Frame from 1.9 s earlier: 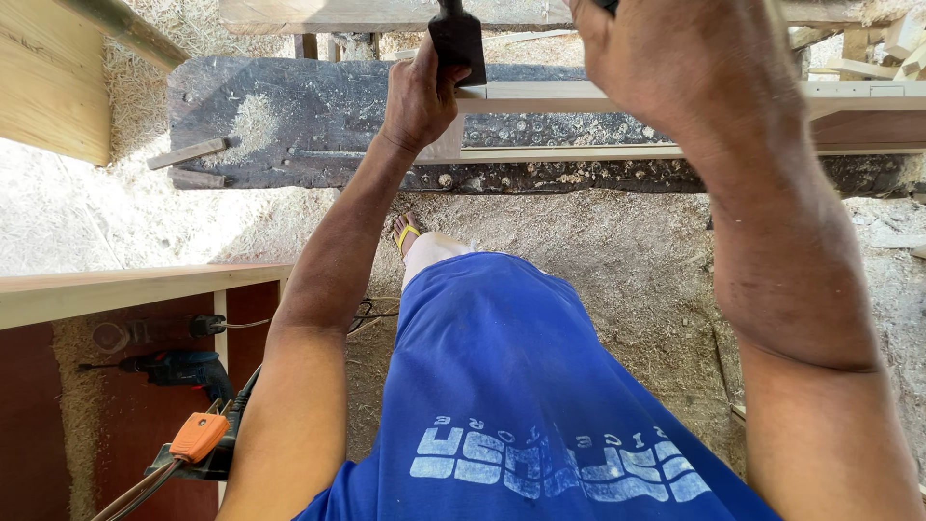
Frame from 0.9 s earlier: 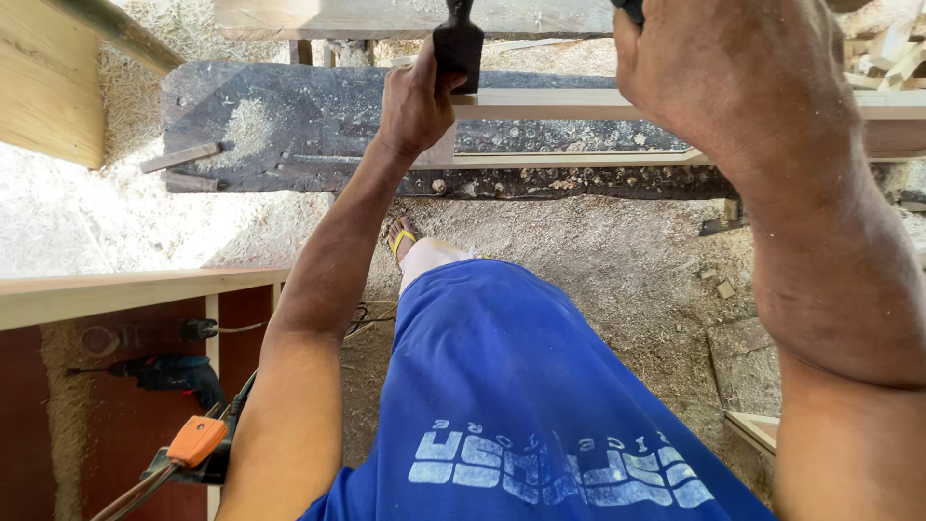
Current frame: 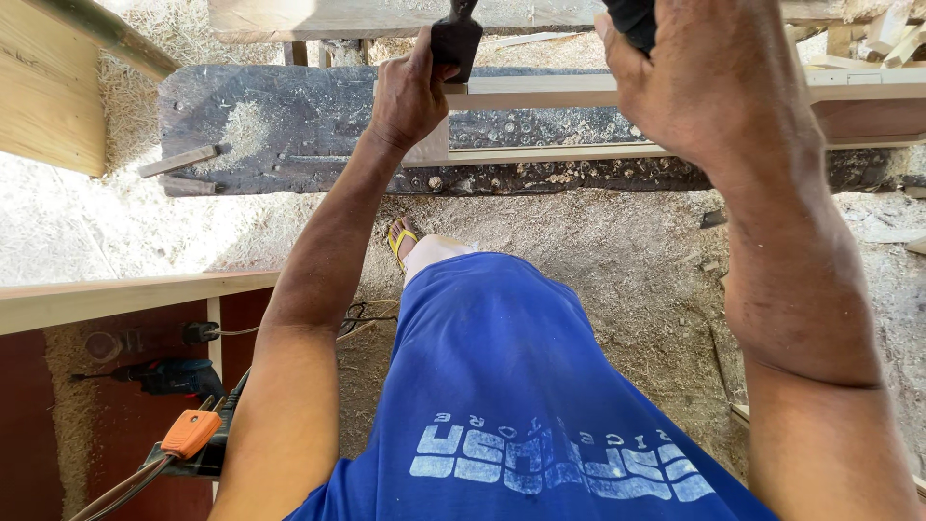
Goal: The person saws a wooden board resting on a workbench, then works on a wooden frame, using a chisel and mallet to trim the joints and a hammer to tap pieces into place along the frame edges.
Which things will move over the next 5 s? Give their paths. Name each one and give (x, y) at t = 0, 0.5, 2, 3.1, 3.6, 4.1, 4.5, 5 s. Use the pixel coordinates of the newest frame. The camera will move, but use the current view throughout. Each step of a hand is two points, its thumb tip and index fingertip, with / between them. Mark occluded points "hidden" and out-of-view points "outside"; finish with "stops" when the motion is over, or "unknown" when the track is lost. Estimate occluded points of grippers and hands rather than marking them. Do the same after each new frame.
wide chisel with black-wrapped wooden handle: (459, 26) (463, 19) (480, 34) (438, 26) (432, 20) (438, 30) (444, 31) (469, 32)
claw hammer with black grip: (631, 20) (636, 1) (760, 12) outside outside outside (586, 0) outside
left hand: (452, 56)/(442, 17) (455, 53)/(443, 16) (457, 67)/(450, 33) (444, 56)/(436, 19) (440, 56)/(436, 25) (442, 58)/(438, 24) (446, 56)/(444, 38) (453, 65)/(443, 28)
right hand: (610, 25)/outside (635, 21)/outside (719, 10)/(715, 4) outside (594, 26)/outside outside (615, 42)/outside (725, 1)/outside

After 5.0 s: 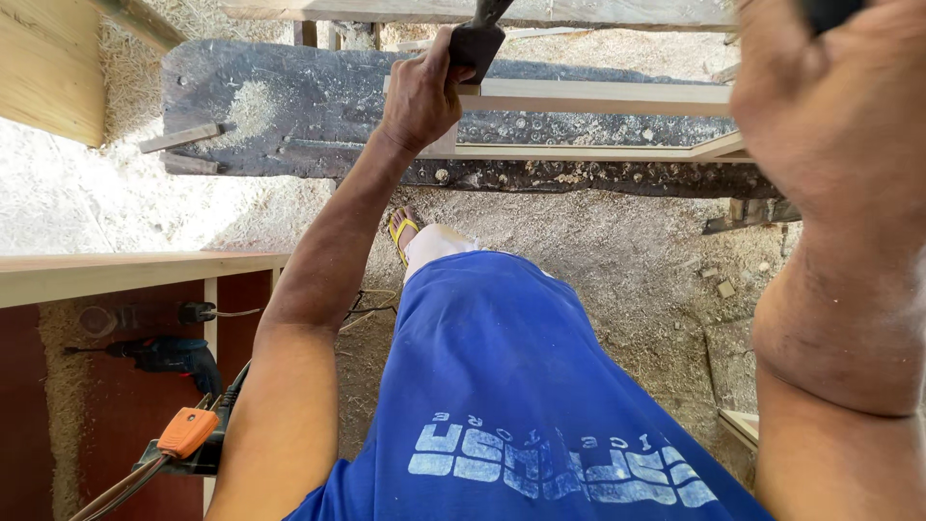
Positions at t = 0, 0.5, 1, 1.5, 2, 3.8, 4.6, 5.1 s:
wide chisel with black-wrapped wooden handle: (482, 29) (484, 30) (485, 25) (499, 8) (415, 30) (441, 96) (431, 37) outside
claw hammer with black grip: (828, 12) (859, 141) (642, 49) (545, 86) (536, 91) (553, 74) (570, 58) (582, 45)
left hand: (464, 62)/(455, 23) (466, 62)/(457, 23) (477, 53)/(467, 36) (547, 26)/(519, 51) outside outside/(454, 8) outside/(470, 24) outside/(463, 7)
right hand: (745, 24)/(768, 5) (740, 9)/outside (587, 33)/(617, 32) (512, 93)/(534, 91) (500, 99)/(531, 94) (522, 91)/(547, 83) unknown

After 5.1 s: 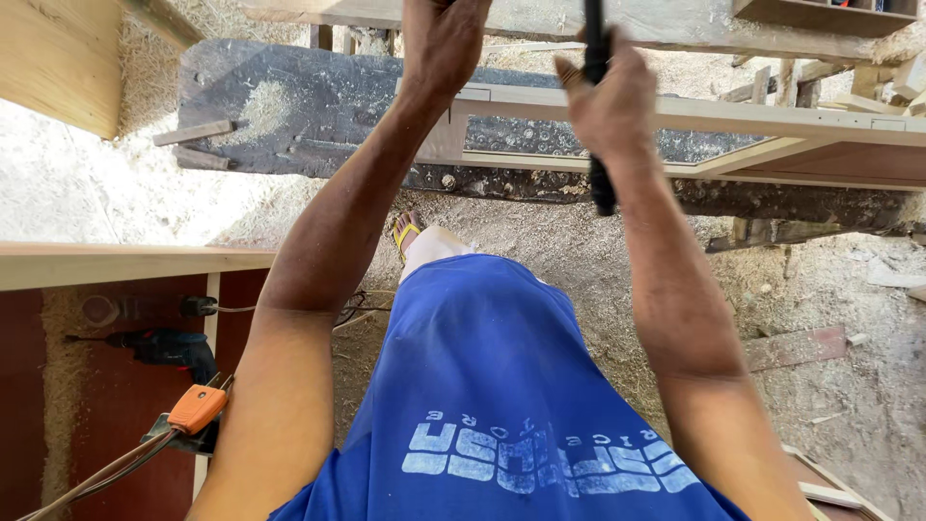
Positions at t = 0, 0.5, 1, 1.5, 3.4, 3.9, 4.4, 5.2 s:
wide chisel with black-wrapped wooden handle: (446, 4) (470, 100) (476, 102) (478, 107) hidden (501, 8) (620, 62) (832, 157)
claw hammer with black grip: (596, 61) (559, 102) (551, 106) (551, 106) hidden hidden (606, 61) (789, 206)
left hand: outside/(483, 20) outside/(481, 28) outside/(493, 18) outside/(501, 17) outside/(531, 27) outside/(533, 27) unknown
right hand: (554, 61)/(580, 54) (526, 104)/(550, 106) (519, 108)/(543, 106) (518, 107)/(541, 102) unknown

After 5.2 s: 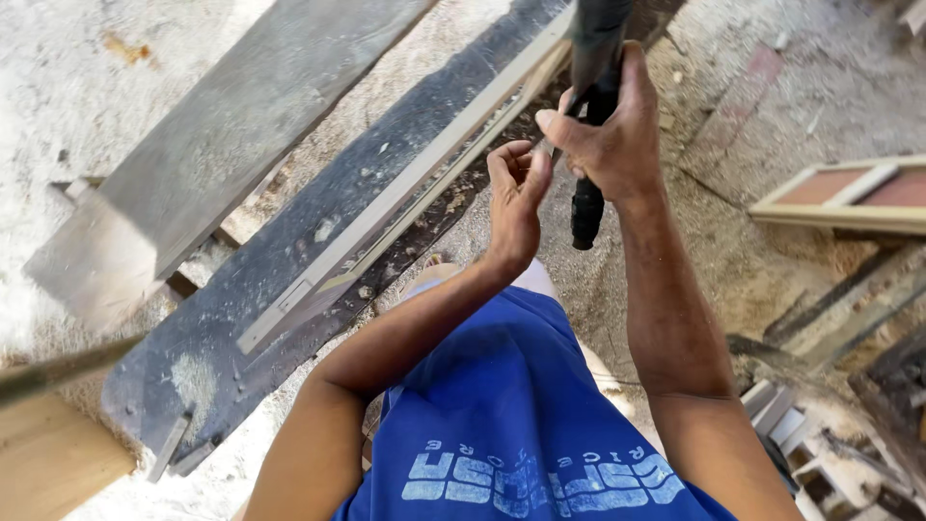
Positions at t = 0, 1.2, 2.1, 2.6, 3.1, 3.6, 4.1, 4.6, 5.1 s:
wide chisel with black-wrapped wooden handle: (590, 58) outside outside outside (767, 110) (616, 110) (554, 102) (553, 76) (574, 49)
claw hammer with black grip: (596, 130) (663, 3) (807, 48) (868, 42) (785, 47) (635, 68) (568, 68) (571, 73) (597, 71)
wooden door frame with reddish panel and open section: (499, 109) (559, 58) (587, 151) (588, 105) (495, 95) (420, 143) (386, 143) (396, 147) (471, 32)
left hand: (540, 154)/(526, 141) (474, 36)/(453, 43) outside (730, 14)/(704, 9) (621, 110)/(602, 86) (523, 186)/(509, 170) (488, 174)/(477, 159) (492, 173)/(476, 156) (553, 72)/(549, 64)
right hand: (545, 115)/(587, 65) (624, 33)/outside (776, 121)/(777, 48) (820, 120)/(841, 49) (704, 134)/(735, 93) (595, 146)/(618, 95) (543, 142)/(560, 101) (543, 116)/(560, 86) (563, 97)/(588, 74)

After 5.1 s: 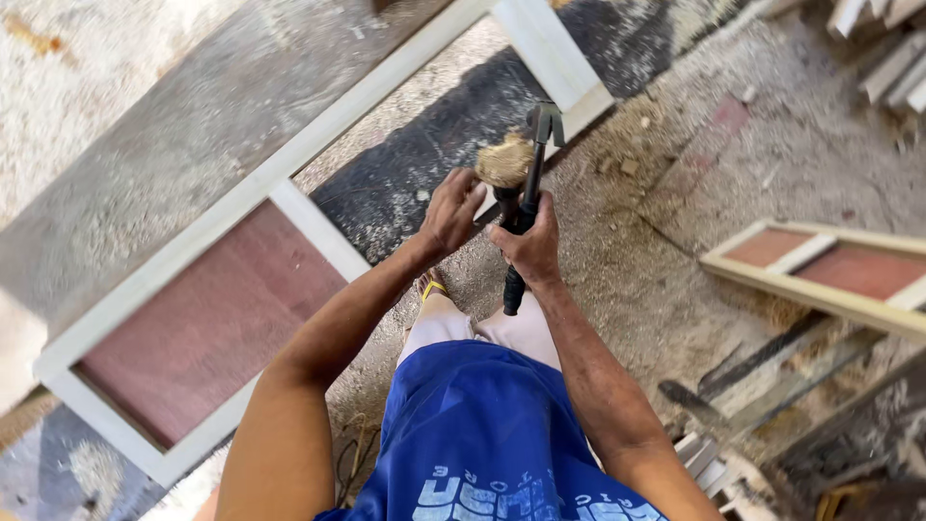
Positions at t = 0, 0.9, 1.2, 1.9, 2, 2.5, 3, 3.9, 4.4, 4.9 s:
wide chisel with black-wrapped wooden handle: (506, 177) (664, 101) (695, 100) (632, 131) (627, 137) (618, 152) (609, 154) (613, 164) (612, 158) (610, 152)
claw hammer with black grip: (528, 203) (660, 216) (641, 210) (589, 218) (587, 217) (597, 212) (592, 220) (627, 224) (629, 196) (621, 184)
left hand: (484, 194)/(485, 176) (694, 91)/(673, 106) (721, 126)/(691, 125) (624, 166)/(651, 146) (617, 166)/(647, 150) (606, 176)/(628, 163) (606, 181)/(612, 170) (612, 184)/(607, 180) (613, 178)/(608, 171) (611, 170)/(605, 166)
right hand: (491, 226)/(520, 202) (631, 209)/(647, 215) (620, 203)/(639, 207) (568, 205)/(581, 214) (566, 204)/(578, 214) (578, 198)/(589, 210) (575, 205)/(586, 214) (613, 208)/(624, 215) (618, 180)/(634, 189) (609, 189)/(632, 189)

